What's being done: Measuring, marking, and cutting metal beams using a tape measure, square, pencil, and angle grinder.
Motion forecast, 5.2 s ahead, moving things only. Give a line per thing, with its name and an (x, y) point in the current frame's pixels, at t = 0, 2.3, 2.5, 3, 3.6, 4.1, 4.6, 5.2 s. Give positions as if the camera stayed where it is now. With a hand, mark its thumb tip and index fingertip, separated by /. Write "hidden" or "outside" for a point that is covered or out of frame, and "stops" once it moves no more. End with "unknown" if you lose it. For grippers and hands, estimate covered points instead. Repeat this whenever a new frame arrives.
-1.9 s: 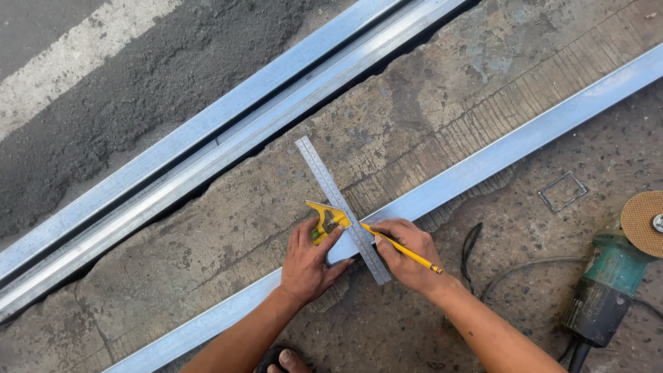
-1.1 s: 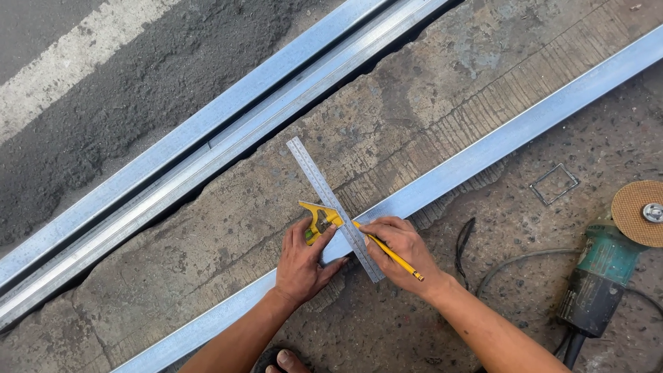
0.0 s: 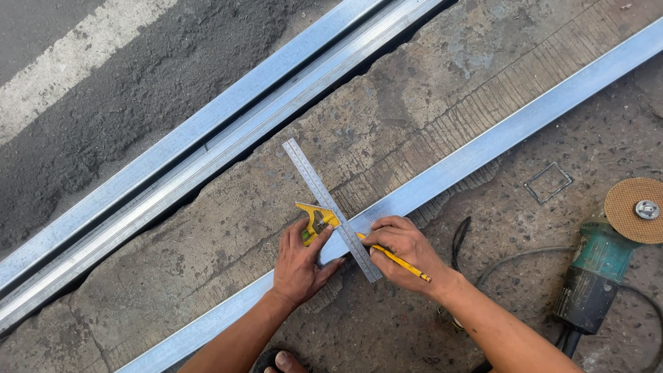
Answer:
yellow combination square: (328, 213) (406, 126) (418, 127) (434, 127) (409, 146) (354, 171) (306, 150) (370, 189)
yellow pencil: (395, 258) (482, 140) (507, 139) (560, 150) (528, 165) (482, 235) (452, 200) (382, 252)
galvanized metal beam: (354, 231) (354, 231) (356, 232) (375, 210) (378, 217) (391, 205) stops
left hand: (341, 261)/(330, 228) (363, 372)/(331, 311) (313, 296)/(288, 239) (292, 287)/(281, 264) (325, 267)/(303, 251) (378, 236)/(342, 169) (283, 174)/(303, 158) (366, 176)/(367, 165)
right hand: (371, 247)/(363, 244) (441, 131)/(444, 134) (471, 119)/(464, 135) (541, 120)/(511, 145) (510, 138)/(482, 165) (435, 210)/(412, 195) (404, 207)/(410, 198) (356, 256)/(358, 257)

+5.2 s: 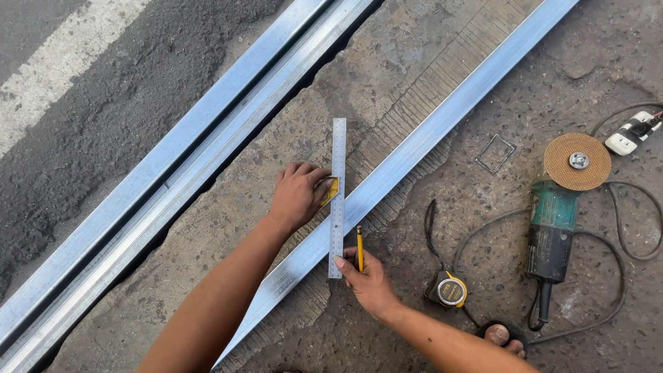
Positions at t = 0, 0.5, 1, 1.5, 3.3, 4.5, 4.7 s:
yellow pencil: (360, 252) (360, 259) (366, 259) (374, 256) hidden (517, 284) (505, 172)
left hand: (330, 182)/(329, 172) (337, 225)/(337, 207) (343, 249)/(344, 210) (341, 251)/(349, 217) stops
right hand: (337, 262)/(339, 262) (340, 268)/(342, 264) (347, 269)/(346, 264) (354, 265)/(352, 258) unknown

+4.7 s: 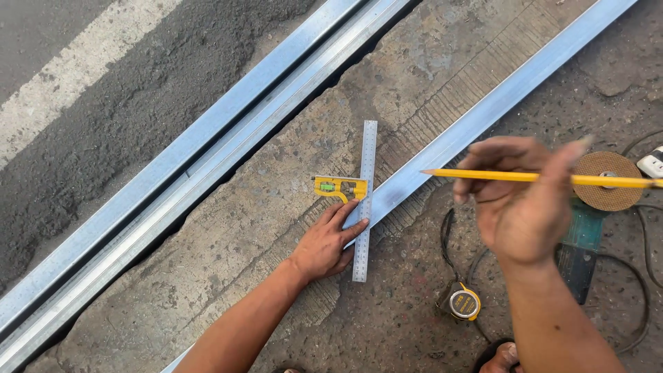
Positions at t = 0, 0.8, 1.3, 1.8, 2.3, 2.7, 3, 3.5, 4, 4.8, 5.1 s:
yellow pencil: (541, 178) (417, 158) (382, 146) (380, 149) (417, 159) (421, 209) (415, 205) (383, 157) stops
right hand: (575, 158)/(478, 157) (406, 135)/(399, 127) (375, 130)/(378, 114) (374, 131)/(375, 118) (409, 137)/(401, 139) (401, 191)/(399, 189) (394, 190)/(396, 187) (378, 144)/(380, 132) (378, 151)/(368, 131) (379, 151)/(370, 131) (378, 143)/(375, 127)

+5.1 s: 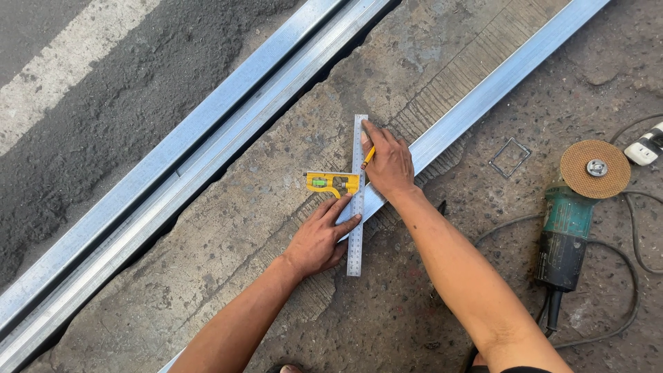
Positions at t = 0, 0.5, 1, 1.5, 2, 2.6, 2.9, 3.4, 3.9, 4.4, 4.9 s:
yellow combination square: (353, 186) (353, 186) (354, 188) (354, 187) (354, 187) (354, 186) (355, 188) (355, 188) (354, 186) (355, 188) (345, 170)
yellow pencil: (370, 155) (395, 215) (389, 230) (389, 252) (393, 227) (393, 265) (396, 225) (391, 233) (393, 220) (386, 272) (379, 302)
left hand: (345, 242)/(359, 218) (344, 243)/(362, 217) (344, 243)/(361, 216) (344, 243)/(360, 218) (343, 243)/(361, 216) (346, 244)/(360, 216) (344, 242)/(362, 217) (345, 242)/(363, 217) (344, 243)/(362, 217) (346, 244)/(362, 215) (334, 242)/(336, 216)
right hand: (368, 138)/(365, 123) (379, 202)/(374, 195) (373, 210)/(369, 210) (371, 231)/(367, 235) (376, 208)/(371, 205) (374, 250)/(368, 251) (380, 207)/(374, 201) (376, 214)/(368, 212) (377, 203)/(371, 198) (370, 263)/(367, 268) (377, 308)/(383, 297)

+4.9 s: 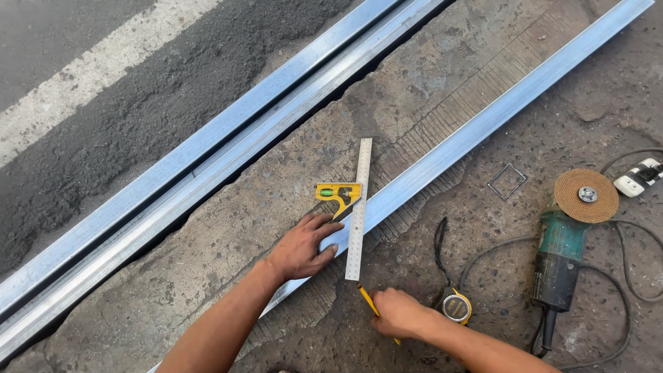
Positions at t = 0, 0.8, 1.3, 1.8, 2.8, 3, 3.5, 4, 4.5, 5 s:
galvanized metal beam: (375, 210) (371, 215) (371, 215) (408, 203) (426, 183) (417, 195) (417, 195) (417, 195) (412, 195) (411, 202)
tape measure: (454, 306) (454, 306) (415, 260) (413, 227) hidden hidden (381, 209) stops
teal angle grinder: (562, 240) (562, 240) (562, 240) (562, 240) (559, 238) (573, 238) outside (534, 238) (505, 245) (494, 251)
left hand: (339, 247)/(342, 223) (330, 278)/(295, 245) (333, 269)/(309, 248) (382, 251)/(357, 227) (387, 259)/(379, 212) (501, 305)/(480, 250) outside (483, 325)/(475, 248) (346, 283)/(330, 255) (348, 288)/(330, 259)
right hand: (375, 319)/(381, 308) (488, 344)/(462, 290) (424, 282)/(403, 245) (410, 243)/(412, 213) (547, 244)/(568, 247) (551, 243)/(557, 247) outside (512, 251)/(531, 244) (489, 270)/(506, 257) (479, 273)/(493, 261)

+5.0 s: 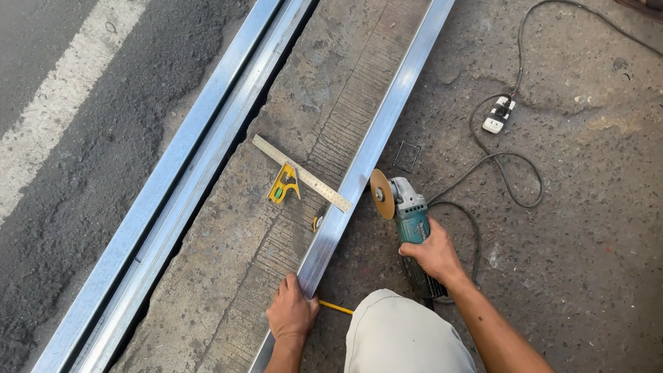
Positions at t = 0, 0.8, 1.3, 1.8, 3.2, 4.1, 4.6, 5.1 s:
left hand: (318, 299)/(294, 282) (317, 300)/(293, 282) (316, 299)/(292, 283) (316, 299)/(292, 283) (340, 253)/(319, 236) stops
right hand: (403, 250)/(412, 235) (400, 251)/(409, 235) (400, 252)/(410, 237) (400, 252)/(410, 233) (404, 242)/(424, 210) (407, 256)/(420, 224) (411, 253)/(422, 221) (411, 254)/(422, 233)

